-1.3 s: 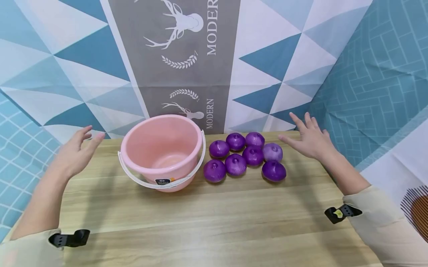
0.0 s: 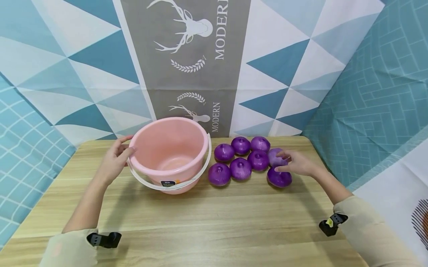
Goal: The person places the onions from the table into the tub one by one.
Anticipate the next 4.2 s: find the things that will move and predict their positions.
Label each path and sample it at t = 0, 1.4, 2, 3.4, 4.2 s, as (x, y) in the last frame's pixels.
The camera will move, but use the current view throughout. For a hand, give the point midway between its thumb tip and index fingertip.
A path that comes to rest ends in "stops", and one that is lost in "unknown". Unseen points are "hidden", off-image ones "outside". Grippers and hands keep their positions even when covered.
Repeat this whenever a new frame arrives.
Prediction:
dark purple onion: (280, 177) (277, 174) (272, 166) (255, 149) (243, 143)
right hand: (273, 164) (271, 170) (267, 162) (251, 144) (242, 136)

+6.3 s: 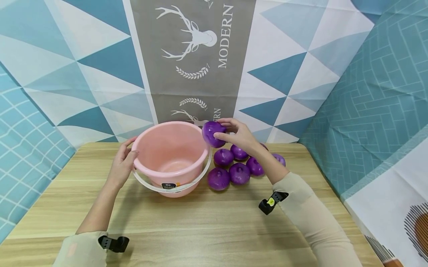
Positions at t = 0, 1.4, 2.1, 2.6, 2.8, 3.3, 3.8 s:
dark purple onion: (214, 134) (190, 134) (180, 135) (174, 135) (173, 136) (172, 138) (173, 140)
right hand: (212, 128) (187, 127) (176, 129) (170, 129) (169, 130) (166, 131) (166, 135)

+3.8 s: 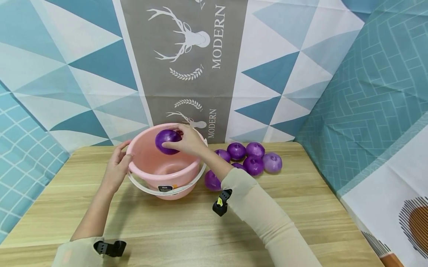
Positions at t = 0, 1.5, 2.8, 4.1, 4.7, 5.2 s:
dark purple onion: (168, 142) (181, 169) stops
right hand: (161, 137) (192, 122) (227, 130) (247, 137) (256, 141) (264, 145)

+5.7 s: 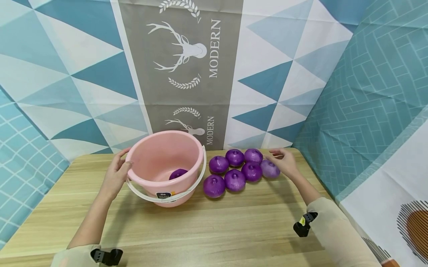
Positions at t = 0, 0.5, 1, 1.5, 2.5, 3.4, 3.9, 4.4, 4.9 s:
right hand: (266, 155) (270, 158) (272, 162) (273, 165) (270, 166) (271, 165) (275, 163) (276, 161) (277, 159)

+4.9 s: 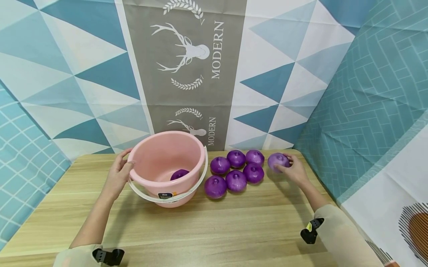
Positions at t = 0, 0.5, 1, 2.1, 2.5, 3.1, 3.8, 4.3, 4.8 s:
light purple onion: (278, 163) (277, 160) (276, 157) (274, 155) (273, 154) (267, 153) (260, 153) (254, 152) (249, 150)
right hand: (278, 160) (276, 158) (275, 155) (274, 152) (272, 151) (266, 150) (258, 150) (252, 149) (246, 148)

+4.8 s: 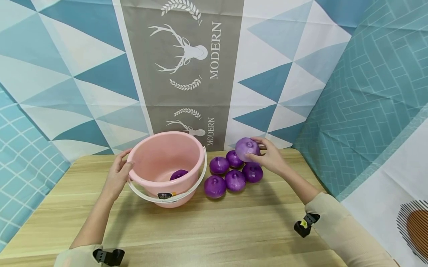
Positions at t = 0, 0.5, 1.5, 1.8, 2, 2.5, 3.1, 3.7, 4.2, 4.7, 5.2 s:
light purple onion: (247, 150) (240, 147) (219, 143) (213, 142) (210, 142) (203, 139) (193, 140) (183, 142) (176, 145) (170, 146) (166, 149)
right hand: (245, 147) (238, 145) (216, 140) (210, 139) (208, 139) (200, 136) (190, 136) (180, 138) (172, 141) (165, 143) (159, 146)

